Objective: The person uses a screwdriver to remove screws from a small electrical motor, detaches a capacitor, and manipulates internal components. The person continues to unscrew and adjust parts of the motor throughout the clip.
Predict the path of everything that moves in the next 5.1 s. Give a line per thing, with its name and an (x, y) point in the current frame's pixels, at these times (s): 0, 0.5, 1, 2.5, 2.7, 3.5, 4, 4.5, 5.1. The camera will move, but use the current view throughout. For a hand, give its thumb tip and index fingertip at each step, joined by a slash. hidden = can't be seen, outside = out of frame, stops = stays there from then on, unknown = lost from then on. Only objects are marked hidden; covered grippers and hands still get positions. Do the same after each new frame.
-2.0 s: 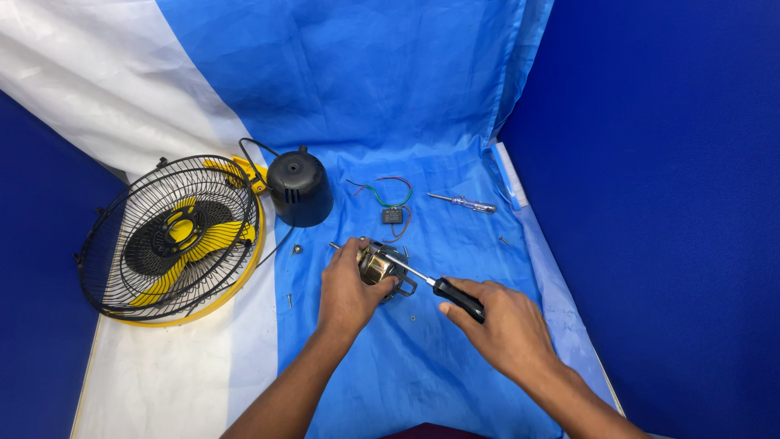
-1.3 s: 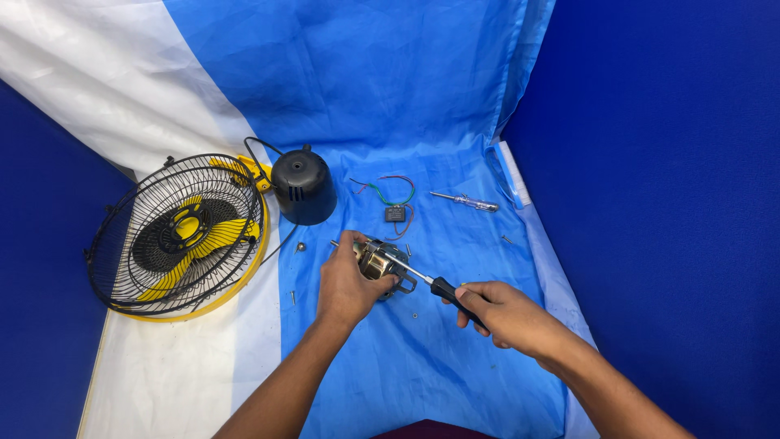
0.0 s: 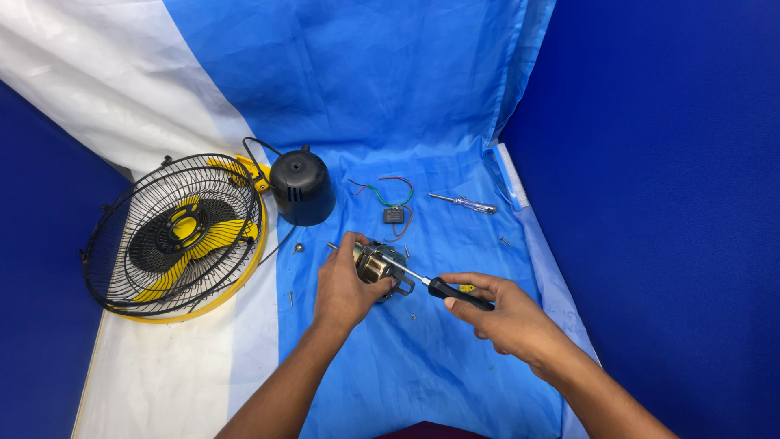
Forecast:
right hand: (441, 303)/(445, 294) (448, 300)/(448, 290) (448, 308)/(449, 297) (450, 300)/(450, 313) (445, 297)/(441, 289) (450, 304)/(438, 293) (444, 307)/(438, 290) (448, 309)/(441, 307) (448, 312)/(447, 287)

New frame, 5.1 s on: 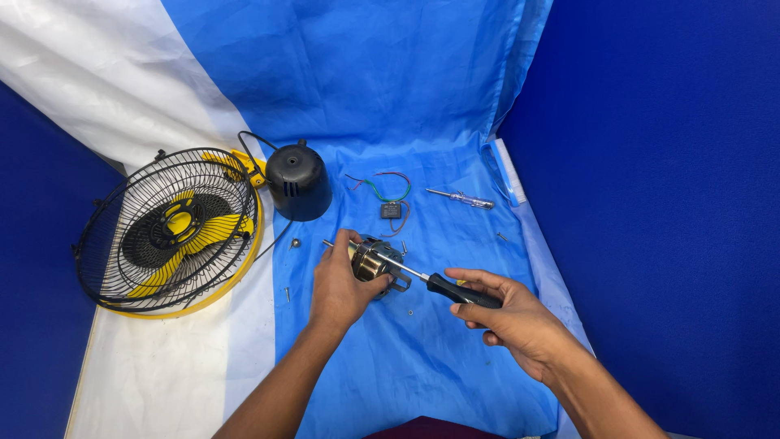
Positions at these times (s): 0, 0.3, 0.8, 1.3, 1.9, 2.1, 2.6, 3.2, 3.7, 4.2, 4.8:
right hand: (448, 306)/(446, 281) (459, 287)/(441, 293) (461, 279)/(451, 305) (451, 285)/(452, 319) (449, 290)/(446, 298) (457, 283)/(454, 316) (446, 278)/(445, 309) (442, 303)/(440, 295) (442, 300)/(443, 292) (459, 291)/(446, 318) (456, 304)/(442, 322)

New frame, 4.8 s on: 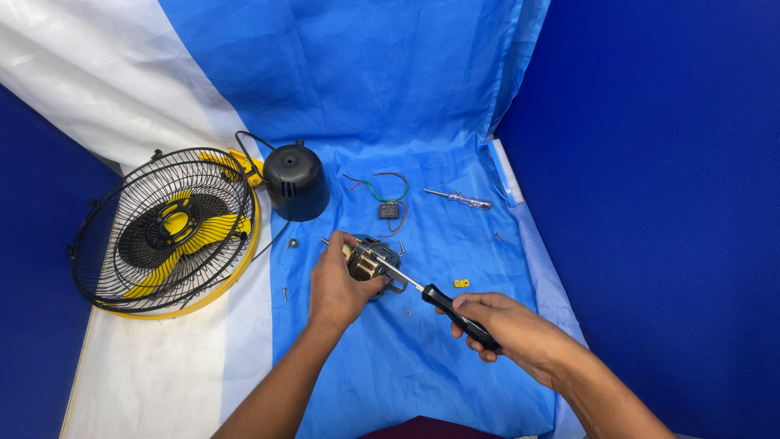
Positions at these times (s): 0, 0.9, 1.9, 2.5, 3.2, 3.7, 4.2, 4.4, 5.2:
right hand: (455, 304)/(441, 322) (449, 308)/(453, 291) (449, 294)/(444, 314) (451, 296)/(445, 311) (439, 304)/(439, 288) (442, 302)/(438, 301) (448, 295)/(439, 317) (433, 308)/(434, 294) (436, 308)/(430, 297)

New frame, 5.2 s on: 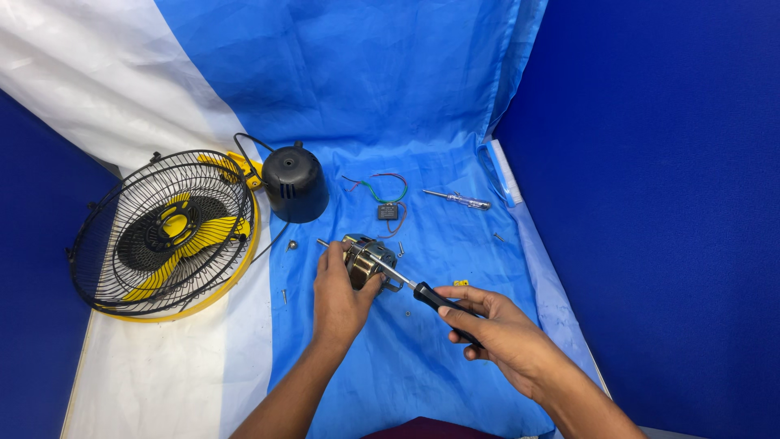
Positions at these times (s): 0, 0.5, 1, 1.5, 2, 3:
right hand: (436, 309)/(431, 299) (452, 302)/(433, 323) (446, 300)/(436, 331) (437, 306)/(434, 309) (453, 296)/(440, 321) (438, 316)/(439, 301)

